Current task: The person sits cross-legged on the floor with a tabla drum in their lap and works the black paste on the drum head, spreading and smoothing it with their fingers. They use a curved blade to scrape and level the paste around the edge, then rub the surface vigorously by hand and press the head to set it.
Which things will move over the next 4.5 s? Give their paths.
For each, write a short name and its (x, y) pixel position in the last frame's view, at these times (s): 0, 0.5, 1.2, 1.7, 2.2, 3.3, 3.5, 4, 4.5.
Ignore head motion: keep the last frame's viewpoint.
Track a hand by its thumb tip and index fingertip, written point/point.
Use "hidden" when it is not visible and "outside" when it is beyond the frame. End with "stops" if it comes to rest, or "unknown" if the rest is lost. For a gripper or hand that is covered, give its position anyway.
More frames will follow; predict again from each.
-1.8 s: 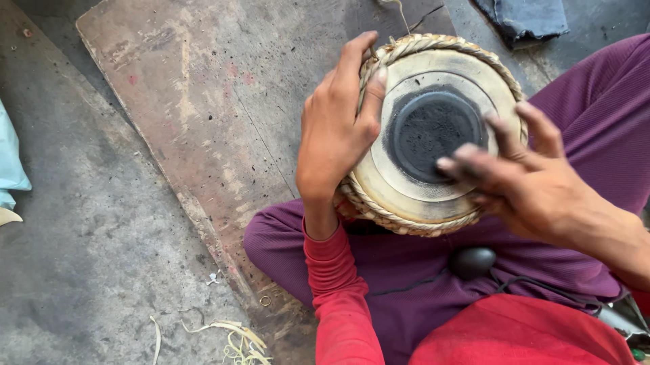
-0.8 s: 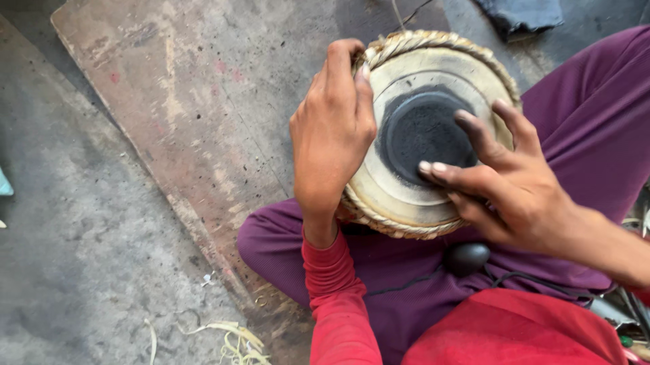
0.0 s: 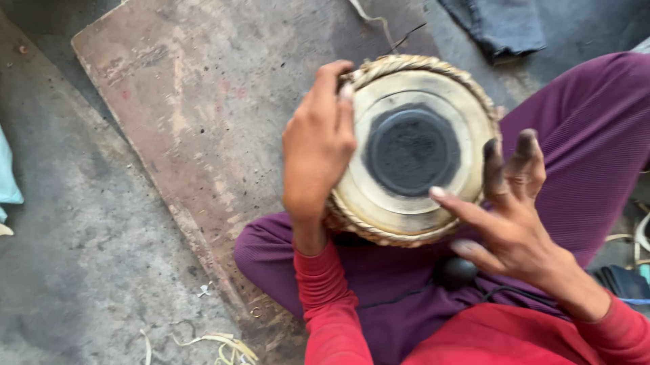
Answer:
tabla drum: (411, 151) (434, 154) stops
left hand: (333, 100)/(331, 76) (290, 114)/(252, 97) (302, 313)/(270, 308) outside outside outside outside outside outside
right hand: (455, 228)/(445, 182) (600, 174)/outside (478, 177)/(503, 107) (447, 184)/(477, 131) (467, 195)/(481, 144) outside outside outside outside

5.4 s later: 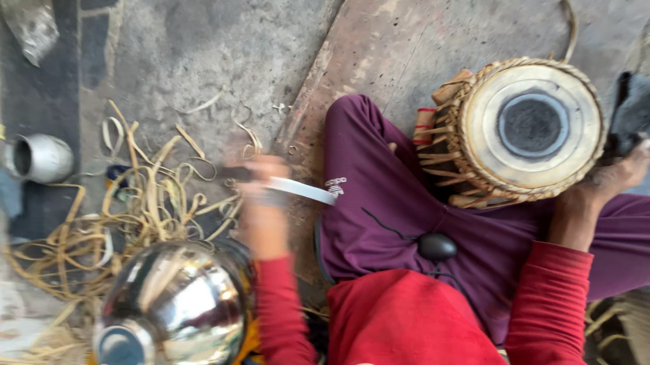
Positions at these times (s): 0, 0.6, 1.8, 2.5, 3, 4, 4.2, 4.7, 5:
flexible metal blade: (290, 188) (609, 246) (565, 253) (473, 206) (543, 122) (527, 134) (544, 106) (525, 132) (542, 103)
left hand: (229, 156)/(239, 155) (544, 209)/(536, 208) (533, 230)/(540, 229) (429, 185)/(429, 172) (471, 129)/(482, 115) (458, 136)/(494, 113) (459, 130)/(487, 108) (462, 134)/(491, 113) (466, 124)/(490, 103)
right hand: outside/(639, 134) (623, 263)/(622, 206) (604, 257)/(610, 241) (548, 206)/(544, 192) (580, 168)/(586, 151) (563, 174)/(567, 152) (573, 164)/(574, 144) (562, 166)/(565, 144) (574, 159)/(574, 138)

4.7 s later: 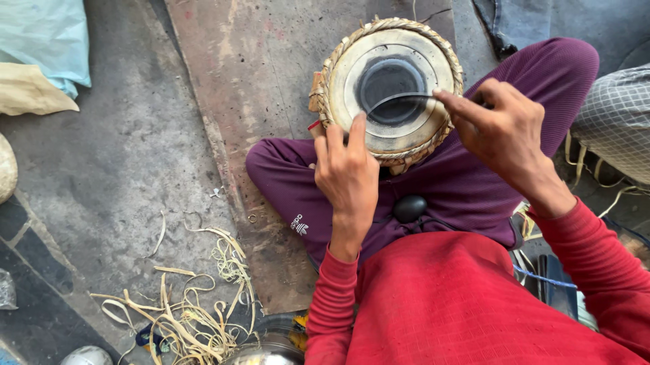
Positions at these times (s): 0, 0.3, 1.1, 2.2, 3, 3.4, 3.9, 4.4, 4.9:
flexible metal blade: (398, 95) (392, 67) (490, 68) (303, 118) (299, 142) (302, 92) (306, 6) outside outside
left hand: (355, 132)/(361, 103) (351, 124)/(353, 98) (417, 159)/(416, 137) (333, 175)/(324, 161) (319, 174)/(312, 166) (304, 148)/(292, 139) (311, 61)/(299, 46) (329, 36)/(321, 21) (326, 41)/(317, 26)
right hand: (447, 96)/(434, 82) (451, 85)/(436, 75) (442, 140)/(499, 69) outside outside outside (393, 130)/(381, 99) (390, 132)/(377, 99) (395, 129)/(384, 97)

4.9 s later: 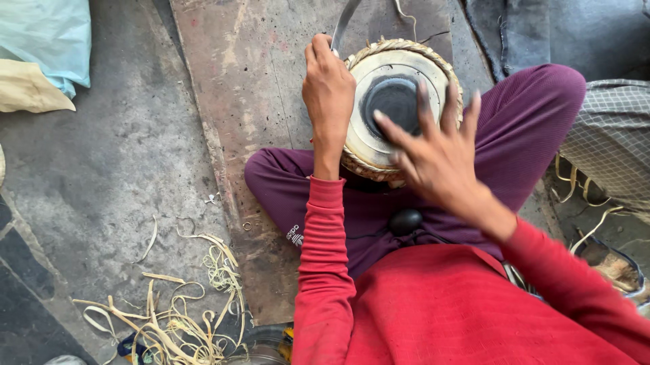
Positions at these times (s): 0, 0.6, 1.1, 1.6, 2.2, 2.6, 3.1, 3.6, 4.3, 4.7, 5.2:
tabla drum: (397, 107) (395, 107) (394, 103) (396, 105) (401, 105) (387, 108) (381, 105) (379, 107) (393, 96) stops
flexible metal blade: (346, 15) (344, 19) (289, 50) (293, 44) (298, 37) (301, 33) (316, 34) (303, 46) (286, 63) (324, 30) (321, 25)
left hand: (332, 57)/(324, 43) (331, 60)/(324, 46) (309, 90)/(292, 80) (341, 33)/(337, 30) (343, 37)/(336, 32) (315, 58)/(302, 51) (313, 56)/(291, 35) (310, 53)/(295, 43) (297, 94)/(286, 94) (323, 50)/(306, 34) (323, 47)/(311, 39)
right hand: (397, 147)/(388, 115) (400, 125)/(393, 94) (415, 102)/(410, 70) (399, 138)/(383, 110) (400, 130)/(391, 101) (410, 114)/(418, 72) (380, 146)/(367, 115) (381, 150)/(373, 113) (424, 91)/(412, 62) (397, 137)/(384, 107) (386, 143)/(382, 105)

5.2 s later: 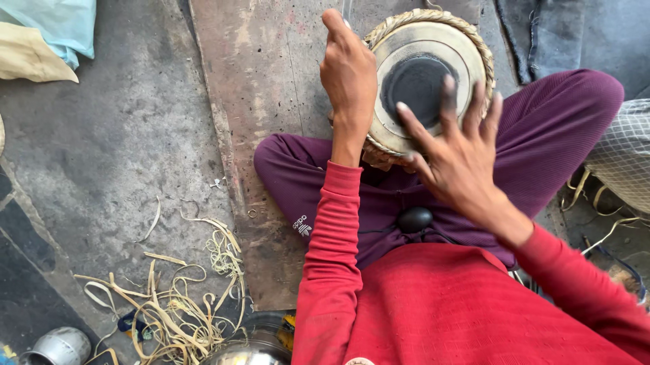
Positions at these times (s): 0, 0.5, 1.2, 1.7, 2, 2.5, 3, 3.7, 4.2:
flexible metal blade: (347, 8) (346, 4) outside outside (336, 16) (342, 24) (317, 38) (333, 33) (332, 32)
left hand: (348, 32)/(336, 23) (347, 33)/(335, 22) (346, 32)/(334, 25) (334, 73)/(319, 65) (338, 82)/(324, 76) (342, 102)/(327, 92) (329, 102)/(320, 89) (336, 75)/(327, 71) (337, 74)/(327, 69)
right hand: (407, 141)/(406, 100) (410, 136)/(409, 98) (415, 121)/(412, 83) (421, 124)/(424, 82) (409, 125)/(405, 88) (422, 94)/(433, 52) (424, 132)/(412, 95) (412, 132)/(410, 91) (403, 127)/(406, 86)

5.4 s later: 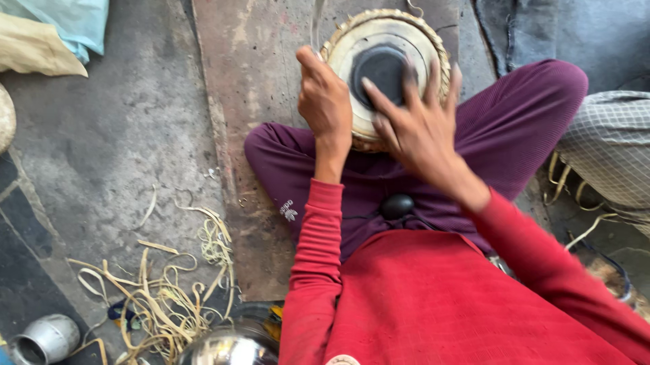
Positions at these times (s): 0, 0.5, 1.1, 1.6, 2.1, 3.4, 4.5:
tabla drum: (386, 79) (387, 77) (381, 76) (381, 76) (381, 76) (381, 76) (274, 69)
flexible metal blade: (317, 16) (308, 37) (410, 44) (508, 103) (494, 97) (274, 66) hidden
left hand: (318, 61)/(309, 55) (302, 61)/(296, 57) (331, 122)/(317, 109) (407, 161)/(387, 153) (408, 177)/(396, 169) (280, 86)/(285, 99) (307, 123)/(275, 79)
right hand: (384, 113)/(376, 81) (384, 105)/(372, 76) (425, 128)/(412, 88) (477, 149)/(427, 121) (477, 137)/(441, 132) (532, 12)/outside (335, 42)/(336, 12)

